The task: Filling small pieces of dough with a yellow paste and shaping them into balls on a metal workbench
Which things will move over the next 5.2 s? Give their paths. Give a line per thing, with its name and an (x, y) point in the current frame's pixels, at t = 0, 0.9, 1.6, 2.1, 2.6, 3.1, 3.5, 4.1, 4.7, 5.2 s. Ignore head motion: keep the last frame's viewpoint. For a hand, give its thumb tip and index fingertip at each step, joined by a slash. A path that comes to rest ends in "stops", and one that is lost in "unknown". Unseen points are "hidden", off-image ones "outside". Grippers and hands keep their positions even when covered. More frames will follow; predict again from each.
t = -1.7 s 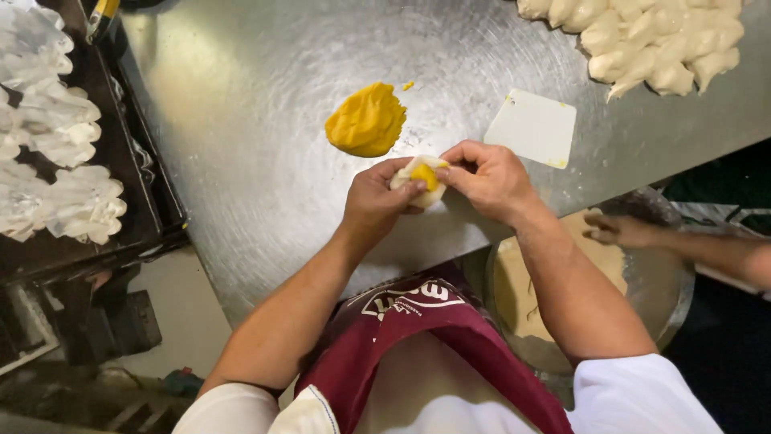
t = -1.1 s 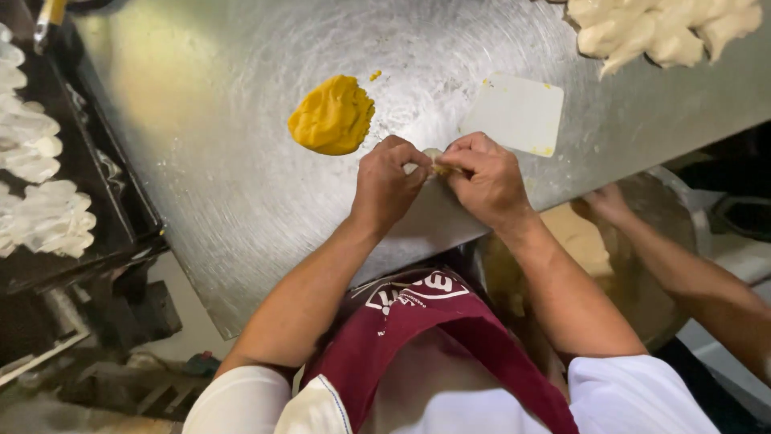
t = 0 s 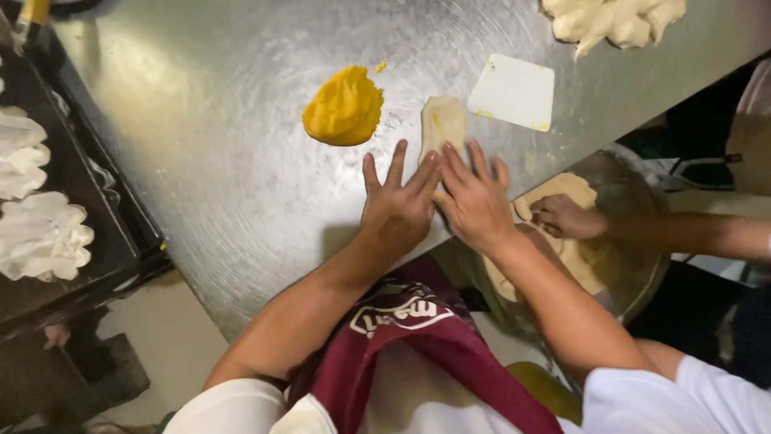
small dough piece: (442, 130) (446, 147) (448, 167) (449, 182) hidden hidden hidden hidden hidden hidden
small dough piece: hidden hidden outside outside (421, 51) (438, 170) (456, 156) (339, 213) (378, 152) (447, 112)
pinch of yellow paste: hidden hidden hidden hidden hidden hidden hidden (388, 52) (436, 78) (433, 114)
left hand: (431, 189)/(435, 160) (431, 165)/(437, 143) (377, 230)/(380, 214) (374, 226)/(375, 208) (382, 197)/(378, 178) (370, 214)/(372, 201) (444, 169)/(435, 152) (335, 212)/(336, 206) (364, 150)/(372, 142) (440, 122)/(420, 101)
right hand: (431, 183)/(434, 148) (460, 151)/(453, 145) (394, 196)/(418, 147) (450, 187)/(446, 170) outside (420, 150)/(430, 112) (397, 64)/(390, 34) (382, 56)/(381, 43) (436, 79)/(435, 58) (454, 114)/(447, 100)

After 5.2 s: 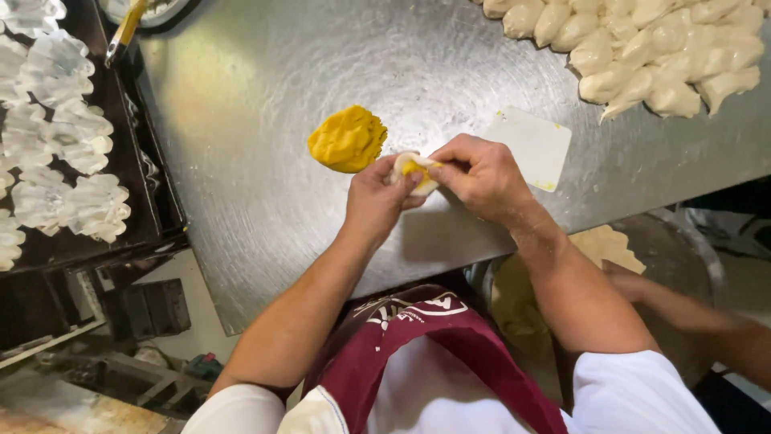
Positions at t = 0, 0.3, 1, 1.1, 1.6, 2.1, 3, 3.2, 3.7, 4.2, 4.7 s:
small dough piece: (416, 175) (426, 175) (415, 184) (428, 182) (425, 184) (437, 184) hidden hidden hidden hidden hidden
small dough piece: hidden hidden hidden hidden hidden hidden hidden hidden (693, 20) (622, 175) (464, 196)
left hand: (421, 178)/(412, 153) (428, 193)/(425, 150) (454, 231)/(449, 195) (449, 243)/(444, 203) (414, 239)/(423, 210) (427, 208)/(435, 189) (371, 238)/(375, 230) (375, 236)/(380, 226) (388, 218)/(392, 205) (370, 225)/(374, 211) (383, 234)/(372, 218)
right hand: (430, 175)/(425, 161) (441, 183)/(439, 165) (402, 144)/(397, 120) (389, 125)/(392, 114) (417, 242)/(431, 212) (447, 201)/(441, 195) (384, 222)/(417, 178) (398, 191)/(420, 143) (710, 39)/outside (623, 188)/(636, 159) (358, 176)/(362, 146)

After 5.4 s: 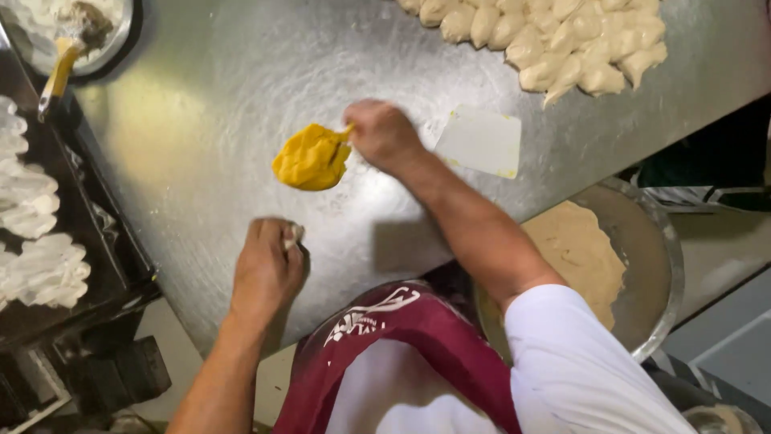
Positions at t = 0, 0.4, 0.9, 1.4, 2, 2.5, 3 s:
small dough piece: (293, 234) (311, 214) (309, 219) (333, 204) (352, 179) (394, 180) (364, 183)
pinch of yellow paste: (347, 131) (336, 189) (307, 223) (334, 205) (349, 181) hidden hidden
left hand: (292, 248)/(287, 239) (293, 202)/(307, 193) (323, 232)/(304, 197) (315, 194)/(324, 185) (369, 188)/(351, 154) (391, 181)/(394, 181) (397, 224)/(394, 190)
right hand: (351, 136)/(345, 128) (333, 189)/(329, 176) (343, 167)/(351, 141) (347, 175)/(348, 161) (370, 200)/(363, 176) (399, 185)/(394, 165) (355, 150)/(351, 119)

